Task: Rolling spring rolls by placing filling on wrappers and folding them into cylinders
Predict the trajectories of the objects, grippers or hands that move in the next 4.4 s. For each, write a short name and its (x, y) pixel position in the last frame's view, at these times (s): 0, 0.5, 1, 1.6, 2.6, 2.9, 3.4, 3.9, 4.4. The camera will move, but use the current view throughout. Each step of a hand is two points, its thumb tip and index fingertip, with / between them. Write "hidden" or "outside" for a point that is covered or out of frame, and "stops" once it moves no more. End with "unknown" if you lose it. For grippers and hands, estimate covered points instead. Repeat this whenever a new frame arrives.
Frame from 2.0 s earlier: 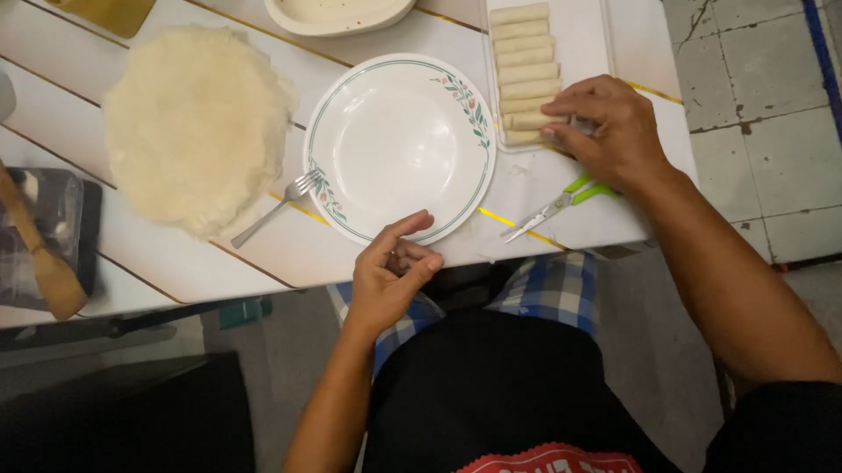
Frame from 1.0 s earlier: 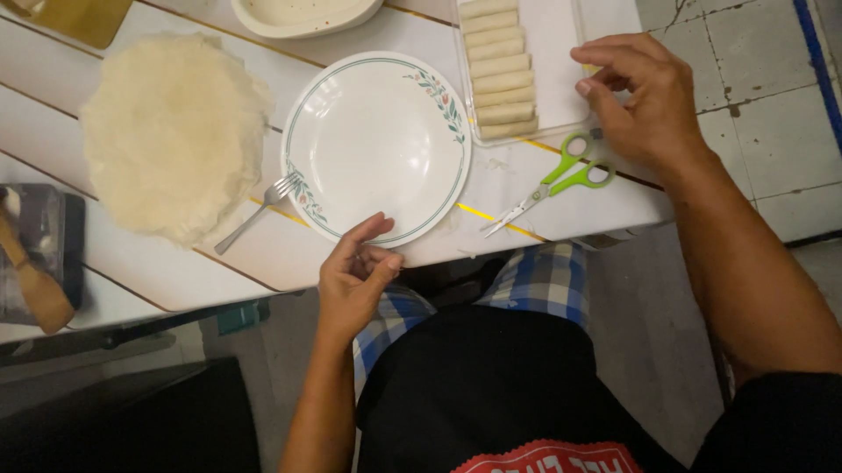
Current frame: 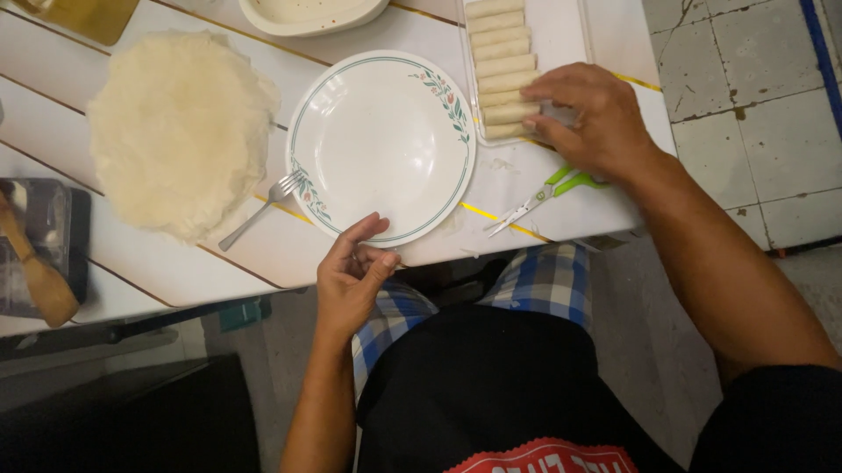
rolled spring roll: (512, 114) (512, 114) (510, 115) (473, 180) (421, 262) (409, 267) (399, 283) stops
left hand: (393, 255)/(377, 217) (394, 253)/(377, 214) (404, 253)/(394, 219) (456, 218)/(428, 163) (425, 263)/(422, 238) (411, 264)/(416, 243) (404, 284)/(405, 254) (405, 291)/(405, 258) (410, 285)/(410, 256)
right hand: (527, 117)/(527, 92) (563, 101)/(554, 78) (521, 123)/(525, 102) (493, 179)/(493, 171) (430, 273)/(426, 234) (426, 282)/(423, 241) (413, 297)/(414, 246) (432, 291)/(439, 251) (431, 281)/(446, 267)

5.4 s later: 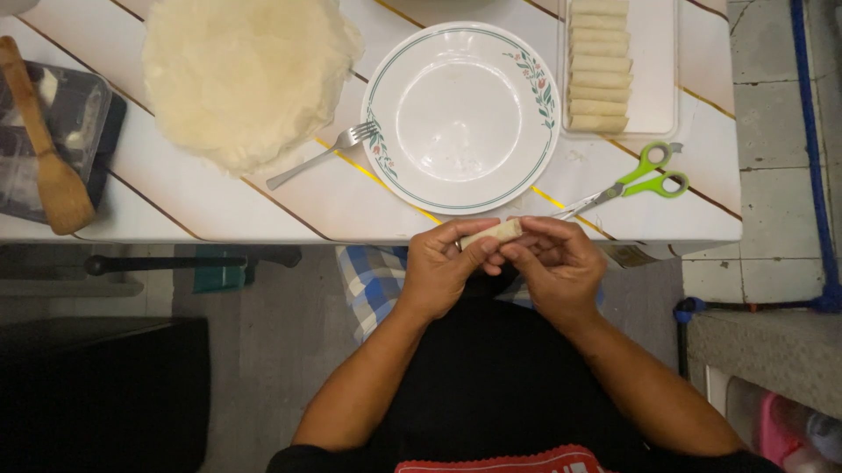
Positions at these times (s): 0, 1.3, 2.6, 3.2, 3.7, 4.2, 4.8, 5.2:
rolled spring roll: (491, 235) (487, 241) (515, 250) (618, 118) (610, 108) stops
left hand: (493, 240)/(493, 218) (490, 243)/(493, 223) (512, 253)/(516, 232) (520, 237)/(509, 188) (520, 235)/(508, 193) (500, 233)/(486, 195) (481, 228)/(468, 187) (431, 208)/(405, 169)
right hand: (507, 247)/(528, 219) (508, 246)/(521, 235) (521, 259)/(523, 241) (624, 128)/(637, 106) (615, 114)/(625, 97) (660, 136)/(687, 79) (607, 123)/(619, 92) (606, 116)/(610, 97)

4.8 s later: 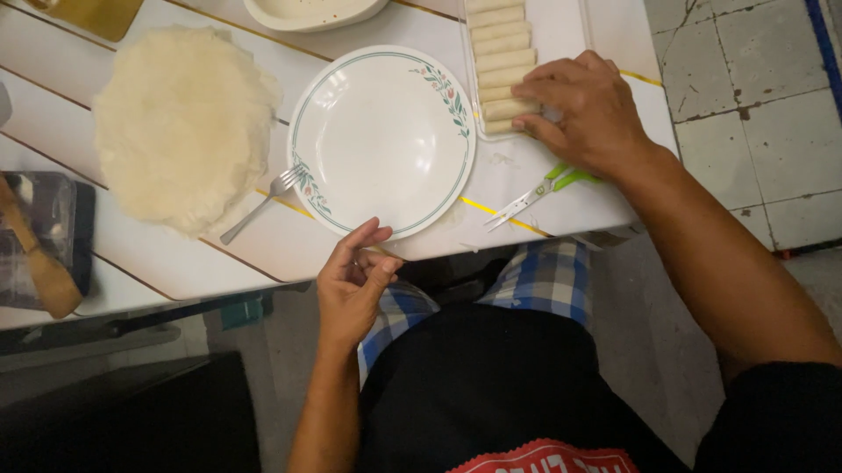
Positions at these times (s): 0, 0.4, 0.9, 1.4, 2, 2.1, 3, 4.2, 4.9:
rolled spring roll: (512, 108) (511, 106) outside outside outside outside outside outside outside
left hand: (392, 260)/(376, 221) (343, 249)/(310, 217) (311, 237)/(261, 225) (311, 235)/(267, 221) (309, 233)/(269, 219) (310, 232)/(271, 219) (312, 231)/(275, 217) (260, 221)/(241, 209) (192, 237)/(177, 230)
right hand: (515, 123)/(517, 90) (514, 116)/(513, 96) outside outside outside outside outside (454, 206)/(454, 187) (411, 242)/(412, 222)

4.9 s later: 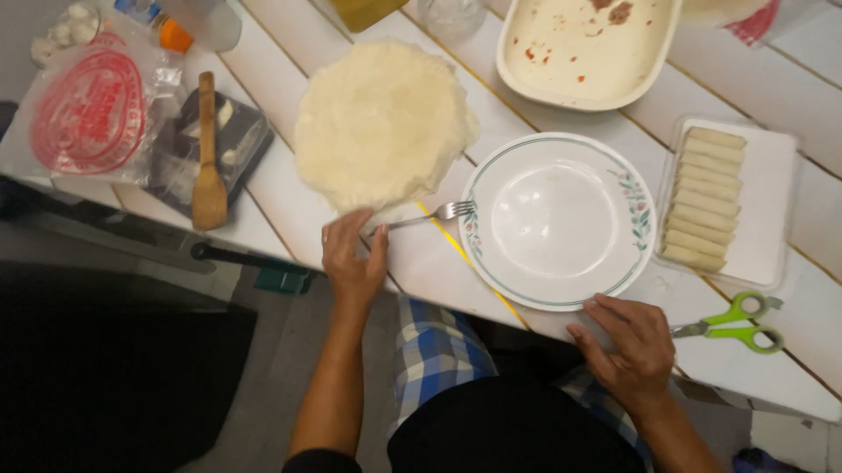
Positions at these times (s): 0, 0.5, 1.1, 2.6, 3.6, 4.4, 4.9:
thin round spring roll wrapper: hidden hidden (359, 144) (354, 145) (562, 232) (539, 257) (540, 239)
left hand: (379, 225)/(371, 214) (341, 207)/(323, 186) (363, 185)/(346, 163) (305, 135)/(304, 107) (565, 261)/(572, 219) (493, 248)/(487, 237) (508, 207)/(502, 193)
right hand: (573, 321)/(589, 307) (567, 321)/(584, 311) (567, 319)/(585, 306) (574, 317)/(591, 308) (681, 187)/(564, 160) (575, 239)/(568, 219) (576, 268)/(581, 249)

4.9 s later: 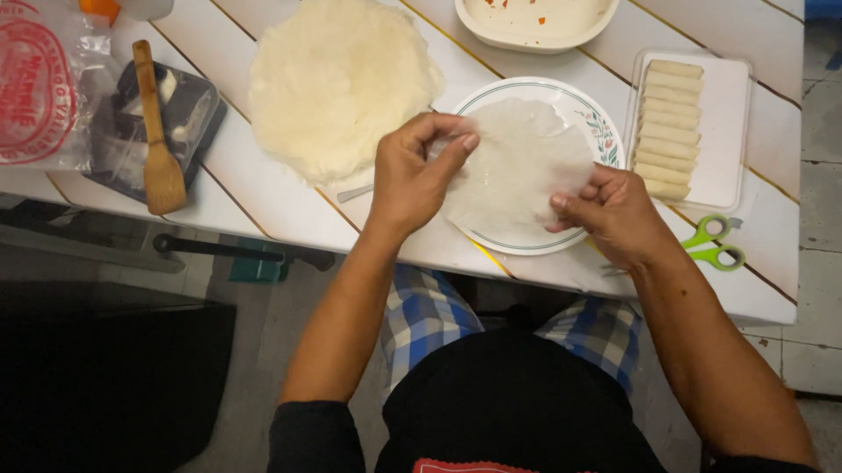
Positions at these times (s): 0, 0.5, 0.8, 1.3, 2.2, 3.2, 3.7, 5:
thin round spring roll wrapper: (513, 171) (528, 185) (518, 208) (545, 202) (531, 178) (518, 179) stops
metal fork: (358, 192) (358, 192) (358, 192) (358, 192) (358, 192) (358, 192) (358, 192) (396, 164)
left hand: (478, 139)/(470, 125) (535, 181)/(540, 168) (525, 161)/(541, 138) (498, 213)/(498, 180) (512, 143)/(499, 146) (491, 129)/(485, 100) (422, 174)/(413, 162) (385, 175)/(387, 167)
right hand: (550, 202)/(553, 183) (558, 237)/(573, 141) (546, 190)/(548, 183) (553, 190)/(556, 180) (564, 174)/(586, 181) (548, 183)/(550, 175) (582, 109)/(588, 94) outside

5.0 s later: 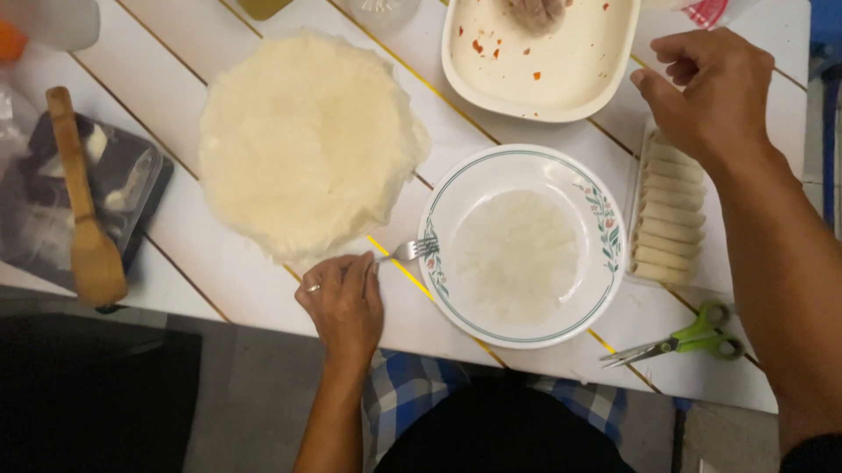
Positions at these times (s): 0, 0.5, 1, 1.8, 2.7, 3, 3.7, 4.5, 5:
metal fork: (383, 259) (382, 260) (375, 259) (369, 262) stops
left hand: (370, 265)/(372, 257) (363, 278)/(369, 270) (361, 275)/(362, 268) (355, 275)/(356, 267) stops
right hand: (639, 77)/(655, 54) (617, 21)/(640, 1) (567, 5)/outside outside (557, 23)/(560, 13) (563, 22)/(568, 22) (556, 20)/(553, 20) (554, 14)/(558, 16) (544, 19)/(552, 21)

